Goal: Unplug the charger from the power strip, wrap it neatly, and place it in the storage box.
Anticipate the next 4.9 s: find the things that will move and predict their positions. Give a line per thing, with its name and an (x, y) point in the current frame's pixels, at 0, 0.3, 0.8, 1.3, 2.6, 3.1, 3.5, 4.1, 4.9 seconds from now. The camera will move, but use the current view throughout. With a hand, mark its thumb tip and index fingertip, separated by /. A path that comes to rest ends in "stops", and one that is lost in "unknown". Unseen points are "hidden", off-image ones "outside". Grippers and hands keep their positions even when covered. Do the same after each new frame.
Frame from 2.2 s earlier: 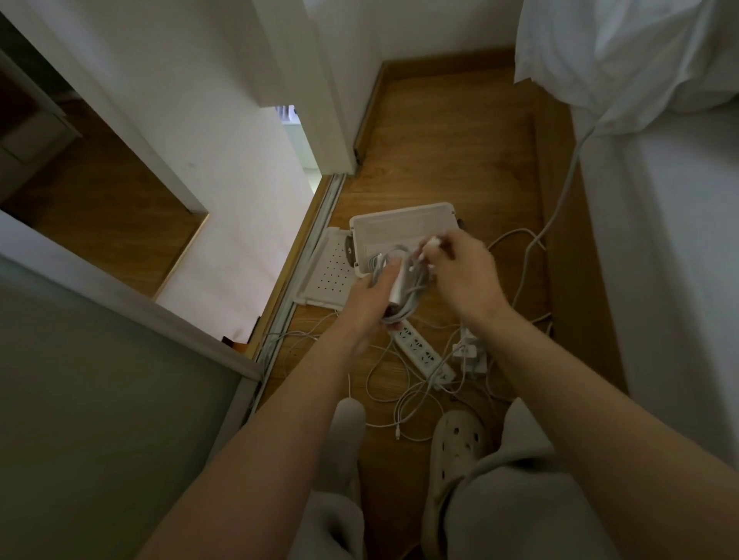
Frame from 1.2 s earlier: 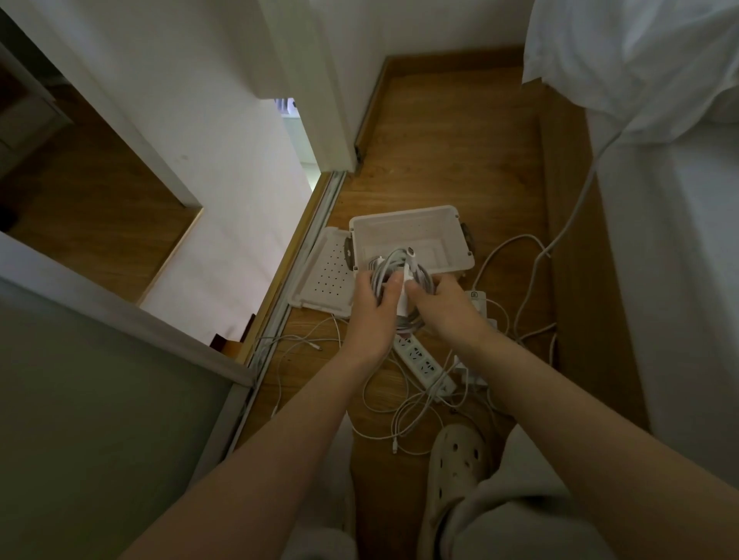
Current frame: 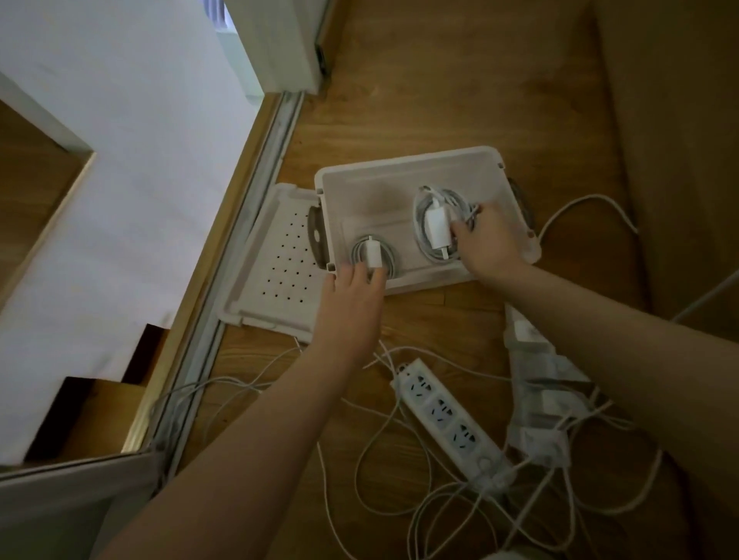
small white charger with grey cable: (439, 226) (417, 230) (417, 241) (411, 243) (418, 252) stops
cream-white charger with white cable: (529, 330) hidden hidden hidden (533, 338) (523, 332) (531, 333) (554, 287) (444, 260)
left hand: (367, 297)/(384, 261) (357, 304)/(380, 271) (355, 313)/(374, 289) (352, 315)/(374, 290) (484, 370)/(482, 347) (515, 356)/(509, 324) (523, 355)/(512, 307) (528, 356)/(522, 304) (455, 227)/(490, 247)
right hand: (454, 218)/(461, 221) (434, 236)/(449, 204) (435, 257)/(430, 248) (407, 254)/(399, 226) (520, 321)/(540, 327) (517, 330)/(508, 317) (527, 341)/(520, 317) (550, 295)/(551, 270) (470, 295)/(459, 247)

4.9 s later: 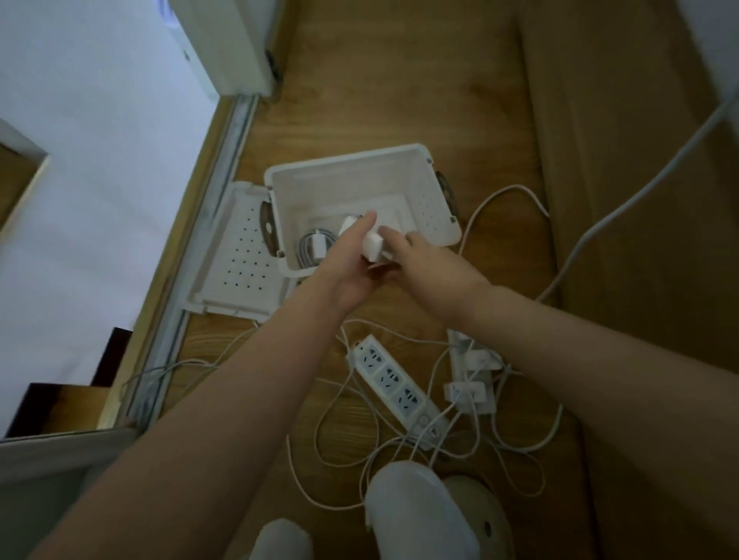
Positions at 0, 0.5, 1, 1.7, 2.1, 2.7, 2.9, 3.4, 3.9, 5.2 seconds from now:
cream-white charger with white cable: (364, 239) (191, 164) hidden hidden hidden outside outside outside hidden hidden
left hand: (372, 212)/(403, 228) (165, 120)/(220, 157) unknown
right hand: (387, 267)/(379, 229) (354, 268)/(377, 309) unknown

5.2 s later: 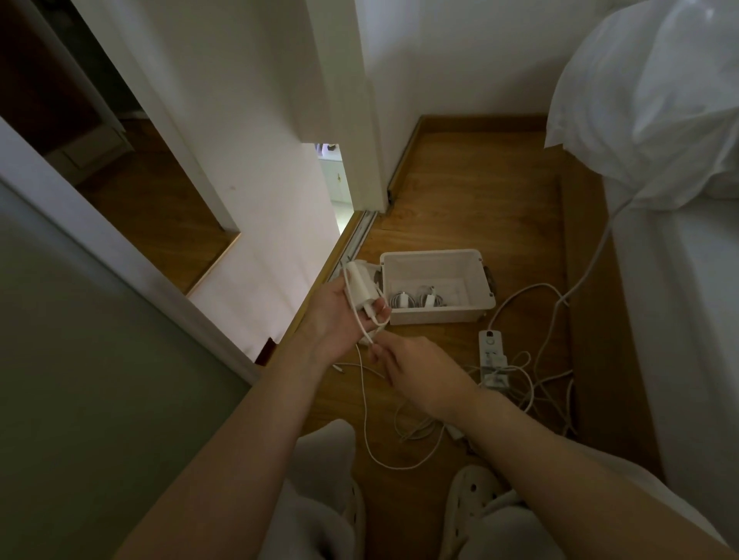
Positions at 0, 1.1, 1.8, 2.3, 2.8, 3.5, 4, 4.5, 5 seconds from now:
cream-white charger with white cable: (361, 285) (366, 317) (359, 286) (368, 264) (363, 290) (364, 325) (338, 296) (349, 282) (351, 295)
left hand: (357, 269)/(375, 276) (377, 304)/(389, 305) (367, 275)/(352, 271) (360, 249)/(382, 248) (356, 258)/(387, 274) (372, 308)/(375, 308) (347, 280)/(345, 281) (342, 273)/(369, 271) (314, 278)/(365, 294)
right hand: (373, 342)/(366, 356) (422, 284)/(433, 304) (380, 328)/(369, 335) (383, 342)/(389, 373) (440, 331)/(447, 350) (408, 299)/(408, 311) (355, 353)/(344, 343) (402, 335)/(395, 343) (410, 287)/(394, 286)

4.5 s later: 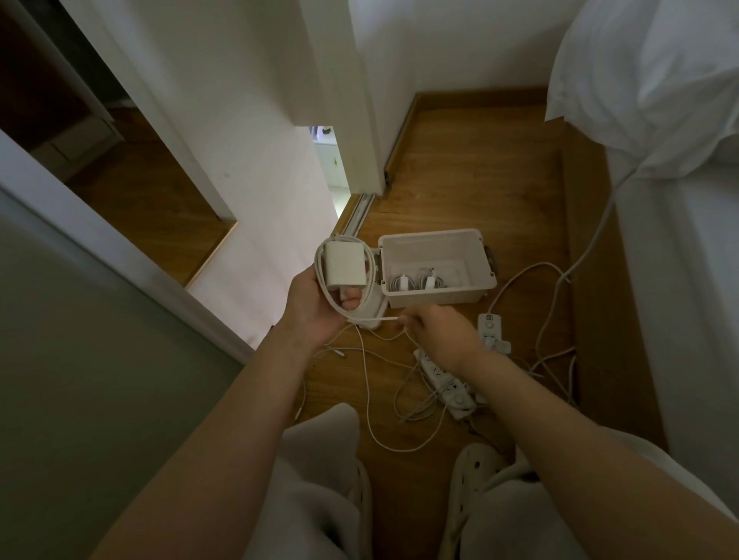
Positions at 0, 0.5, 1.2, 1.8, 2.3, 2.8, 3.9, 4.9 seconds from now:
cream-white charger with white cable: (345, 264) (348, 279) (374, 281) (380, 273) (378, 272) (389, 279) (387, 259) (404, 276)
left hand: (338, 255)/(365, 252) (310, 262)/(363, 277) (381, 262)/(393, 273) (378, 246)/(391, 254) (375, 247)/(395, 267) (388, 258)/(400, 268) (380, 235)/(394, 244) (400, 251)/(416, 270)
right hand: (401, 317)/(395, 326) (407, 268)/(391, 267) (395, 282)/(394, 303) (410, 282)/(393, 297) (403, 284)/(394, 281) (397, 279)/(403, 276) (442, 260)/(431, 255) (425, 291)/(439, 270)

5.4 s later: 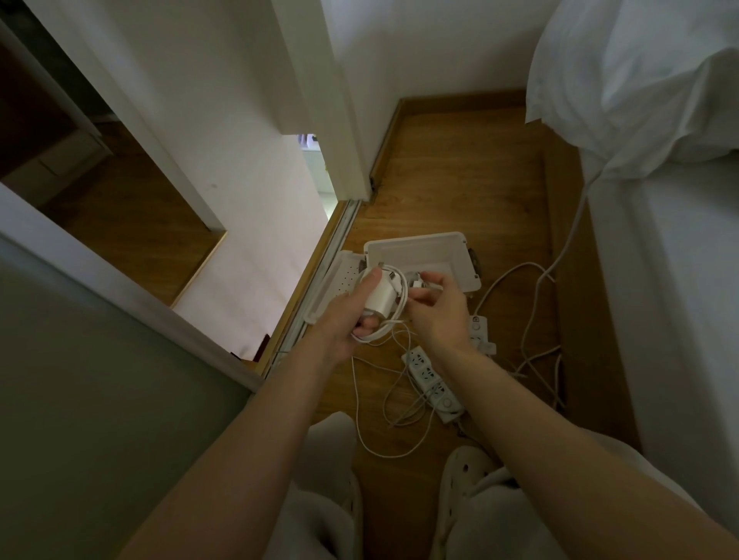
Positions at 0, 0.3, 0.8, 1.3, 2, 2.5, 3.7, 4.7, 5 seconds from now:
cream-white charger with white cable: (381, 296) (378, 298) (370, 308) (384, 269) (407, 294) (435, 306) (448, 286) stops
large white charger with white cable: (485, 348) (485, 348) (485, 348) (485, 348) (485, 348) (485, 348) (485, 348) (470, 350) (473, 351)
left hand: (379, 269)/(391, 288) (376, 274)/(387, 289) (378, 285)/(383, 300) (391, 268)/(387, 264) (400, 286)/(404, 285) (417, 309)/(411, 309) (399, 309)/(410, 298) (465, 361)/(474, 334) (469, 369)/(478, 336)
right hand: (401, 299)/(417, 273) (388, 291)/(388, 278) (382, 320)/(357, 288) (440, 267)/(437, 264) (416, 287)/(409, 297) (431, 301)/(436, 304) (454, 286)/(459, 283) (462, 347)/(472, 346) (462, 348)/(475, 345)

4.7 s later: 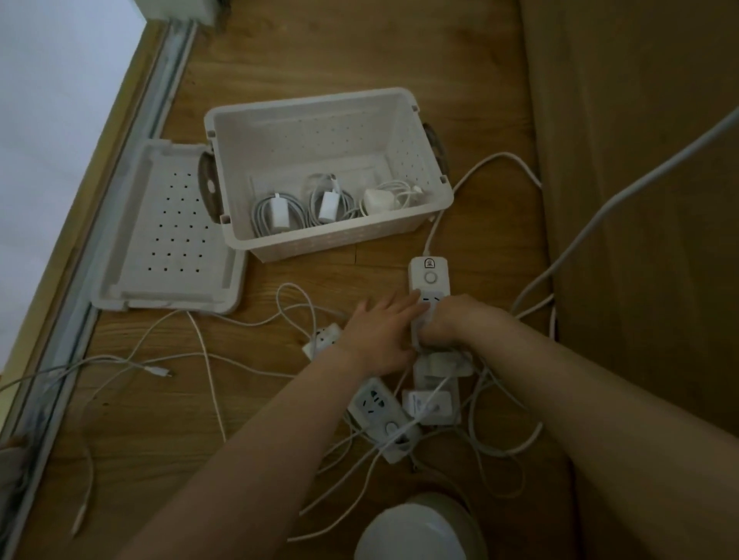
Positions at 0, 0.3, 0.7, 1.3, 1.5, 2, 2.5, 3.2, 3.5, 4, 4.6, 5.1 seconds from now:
large white charger with white cable: (430, 331) (433, 329) (453, 320) (435, 258) (405, 210) hidden hidden hidden hidden hidden hidden hidden
left hand: (420, 348)/(431, 295) (425, 356)/(437, 296) (423, 357)/(435, 296) (408, 245)/(434, 268) (415, 202)/(421, 214) unknown
right hand: (416, 328)/(429, 316) (415, 326)/(431, 309) (433, 312)/(455, 305) (408, 254)/(435, 259) (365, 239)/(416, 168) unknown

